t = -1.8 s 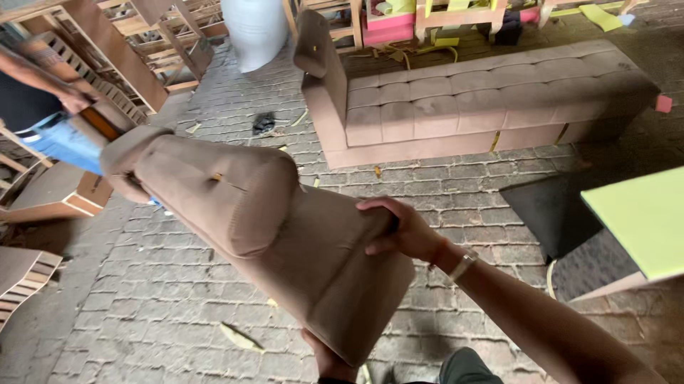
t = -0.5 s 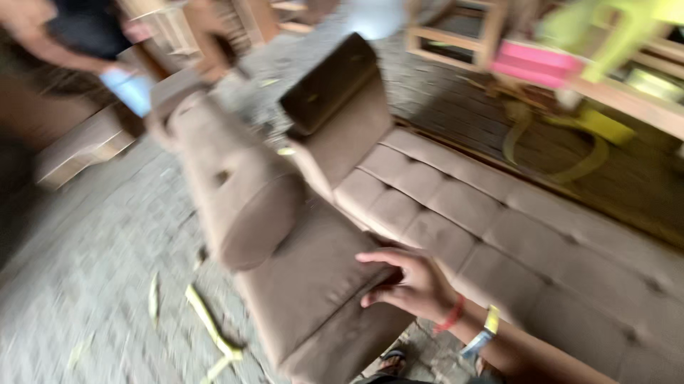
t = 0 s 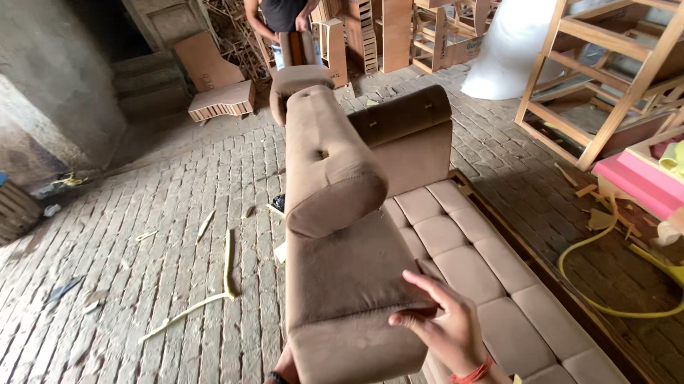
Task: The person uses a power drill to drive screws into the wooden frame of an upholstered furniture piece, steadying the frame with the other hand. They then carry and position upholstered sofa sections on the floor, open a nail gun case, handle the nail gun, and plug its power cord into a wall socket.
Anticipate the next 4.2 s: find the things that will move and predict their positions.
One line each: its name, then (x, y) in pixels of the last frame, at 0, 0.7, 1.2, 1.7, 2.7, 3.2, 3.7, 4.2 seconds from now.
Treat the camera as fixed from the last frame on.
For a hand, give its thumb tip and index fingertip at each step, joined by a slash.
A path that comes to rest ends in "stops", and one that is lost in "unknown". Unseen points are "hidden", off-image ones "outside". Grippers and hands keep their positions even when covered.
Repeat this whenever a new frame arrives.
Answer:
brown upholstered sofa backrest: (333, 197) (380, 359) outside hidden hidden outside outside outside
left hand: (302, 310)/(343, 315) outside outside outside outside outside outside outside
right hand: (392, 320)/(409, 274) outside outside unknown

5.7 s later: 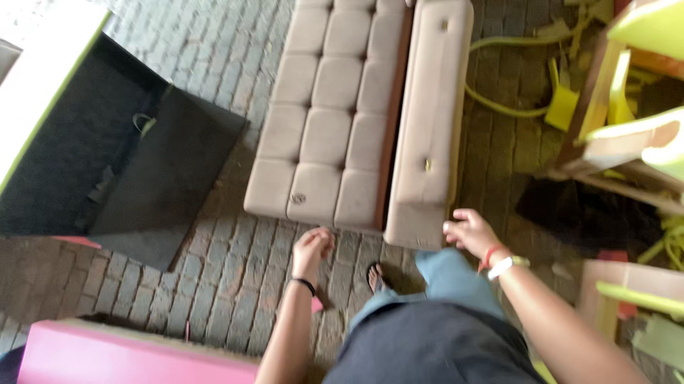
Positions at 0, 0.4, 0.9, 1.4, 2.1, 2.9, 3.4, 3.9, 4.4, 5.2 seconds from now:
left hand: (326, 235)/(328, 230) (358, 231)/(359, 228) (378, 223)/(375, 218) (295, 338)/(293, 332) outside outside outside outside outside outside
right hand: (446, 221)/(454, 212) (488, 231)/(488, 227) (469, 156)/(463, 155) (304, 247)/(299, 244) (191, 270)/(189, 267) outside outside outside outside outside

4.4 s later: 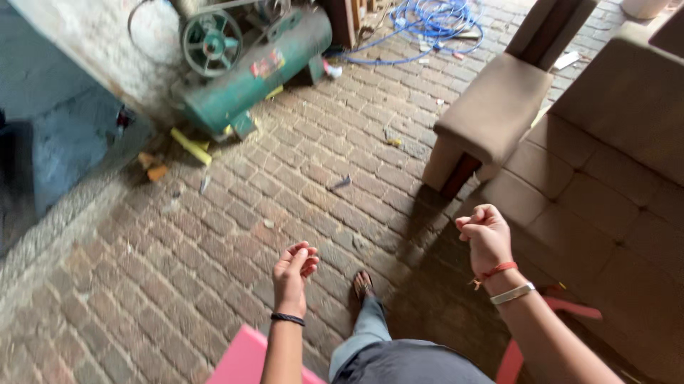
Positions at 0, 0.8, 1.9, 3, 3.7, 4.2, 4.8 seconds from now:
blue air hose: (436, 21) (436, 21) (436, 21) (436, 21) outside outside outside
left hand: (304, 249)/(307, 244) (345, 30)/(348, 31) outside outside outside outside outside
right hand: (461, 226)/(475, 213) (446, 8)/(454, 0) outside outside outside outside outside

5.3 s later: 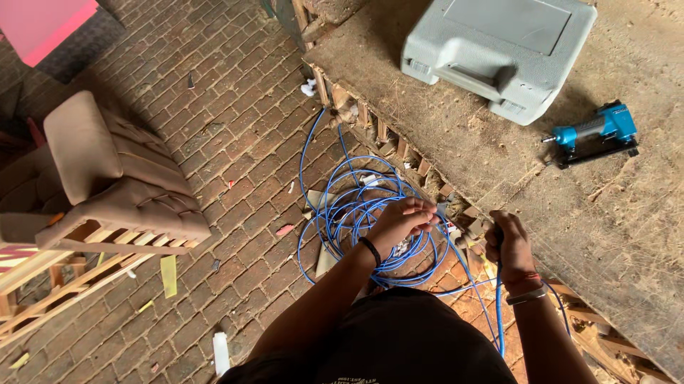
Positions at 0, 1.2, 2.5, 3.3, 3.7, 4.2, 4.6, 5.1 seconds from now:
blue air hose: (499, 309) (527, 243) (492, 263) (512, 212) (559, 146) (574, 150) (585, 150) (594, 178)
grey plastic tool case: (498, 53) (498, 53) (499, 59) (524, 12) outside outside outside outside
black nail gun: hidden hidden hidden (518, 48) (518, 48) (509, 72) (511, 77) (493, 48)
left hand: (429, 213)/(434, 211) (432, 137)/(421, 127) (419, 112)/(391, 84) outside outside (481, 92)/(493, 79) (488, 92)/(492, 88) (473, 60)/(472, 60)
right hand: (502, 216)/(491, 216) (491, 147)/(508, 144) (500, 148)/(552, 148) (521, 120)/(531, 114) (563, 22)/outside outside outside outside

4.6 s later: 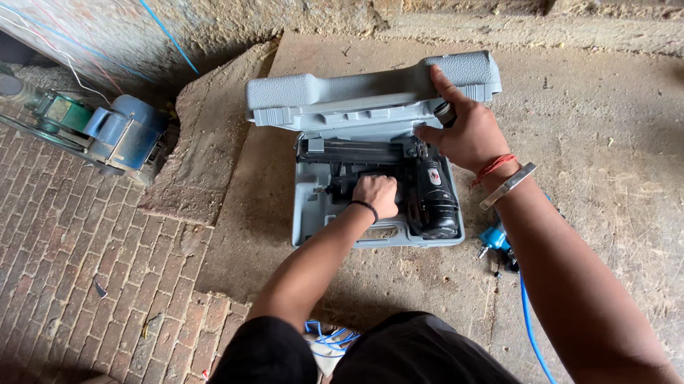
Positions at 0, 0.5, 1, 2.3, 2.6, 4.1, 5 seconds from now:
blue air hose: (527, 315) (556, 345) (552, 339) hidden (465, 227) (500, 358) outside
grey plastic tool case: (376, 144) (374, 142) (381, 150) hidden (368, 136) (371, 186) (371, 186)
black nail gun: (398, 181) (369, 222) (253, 235) (331, 294) (337, 299) (342, 299) (434, 317)
left hand: (387, 200)/(387, 192) (357, 235)/(356, 226) (278, 272)/(278, 247) (328, 314)/(333, 308) (338, 319)/(337, 306) (346, 319)/(342, 308) (451, 306)/(447, 306)

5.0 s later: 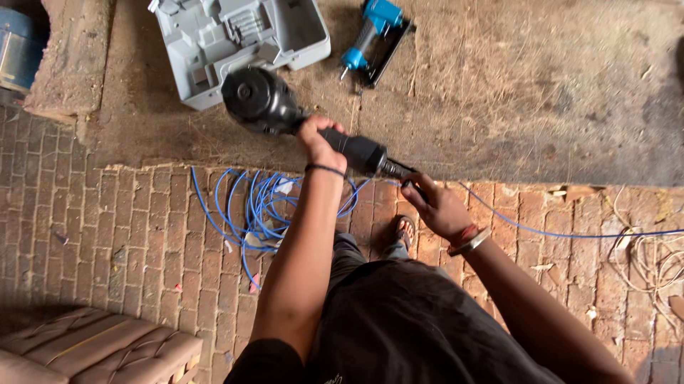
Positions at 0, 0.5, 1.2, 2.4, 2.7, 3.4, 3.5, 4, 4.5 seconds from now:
blue air hose: (502, 219) (515, 226) (485, 248) (487, 182) (278, 200) stops
black nail gun: (299, 123) (301, 115) (301, 116) (354, 80) (339, 74) (299, 107) (299, 107) hidden hidden
left hand: (322, 118)/(321, 122) (324, 109)/(323, 114) (327, 113)/(326, 118) (296, 211)/(301, 212) (273, 221)/(277, 221) (127, 324)/(141, 315) (95, 348)/(112, 337) (26, 334)/(40, 324) outside
right hand: (408, 193)/(411, 181) (400, 170)/(402, 164) (394, 155)/(392, 179) (393, 105)/(405, 102) (389, 94)/(397, 78) (199, 244)/(198, 238) (169, 260)/(167, 253) (105, 233)/(106, 227) (8, 193)/(13, 186)

